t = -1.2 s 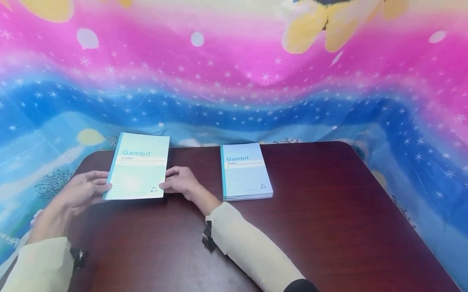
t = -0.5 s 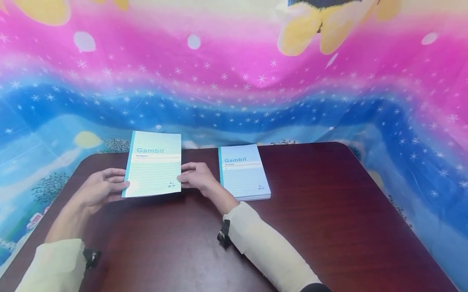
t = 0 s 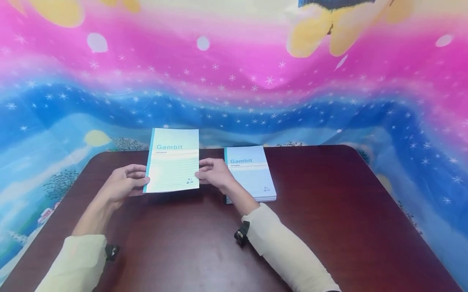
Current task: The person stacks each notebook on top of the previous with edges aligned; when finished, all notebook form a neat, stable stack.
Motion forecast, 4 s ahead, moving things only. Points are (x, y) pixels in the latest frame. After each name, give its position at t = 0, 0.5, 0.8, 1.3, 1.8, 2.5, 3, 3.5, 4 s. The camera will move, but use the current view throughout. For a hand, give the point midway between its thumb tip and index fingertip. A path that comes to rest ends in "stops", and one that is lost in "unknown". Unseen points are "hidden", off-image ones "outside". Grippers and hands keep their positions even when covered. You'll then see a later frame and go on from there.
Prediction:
light green Gambit notebook: (173, 161) (185, 159) (196, 159) (208, 159) (218, 160) (230, 161) (240, 164) (247, 166) (250, 168)
left hand: (150, 175) (162, 172) (172, 172) (185, 172) (195, 173) (208, 175) (218, 178) (225, 180) (228, 181)
right hand: (197, 170) (209, 167) (219, 167) (231, 168) (242, 169) (255, 170) (264, 172) (271, 174) (273, 177)

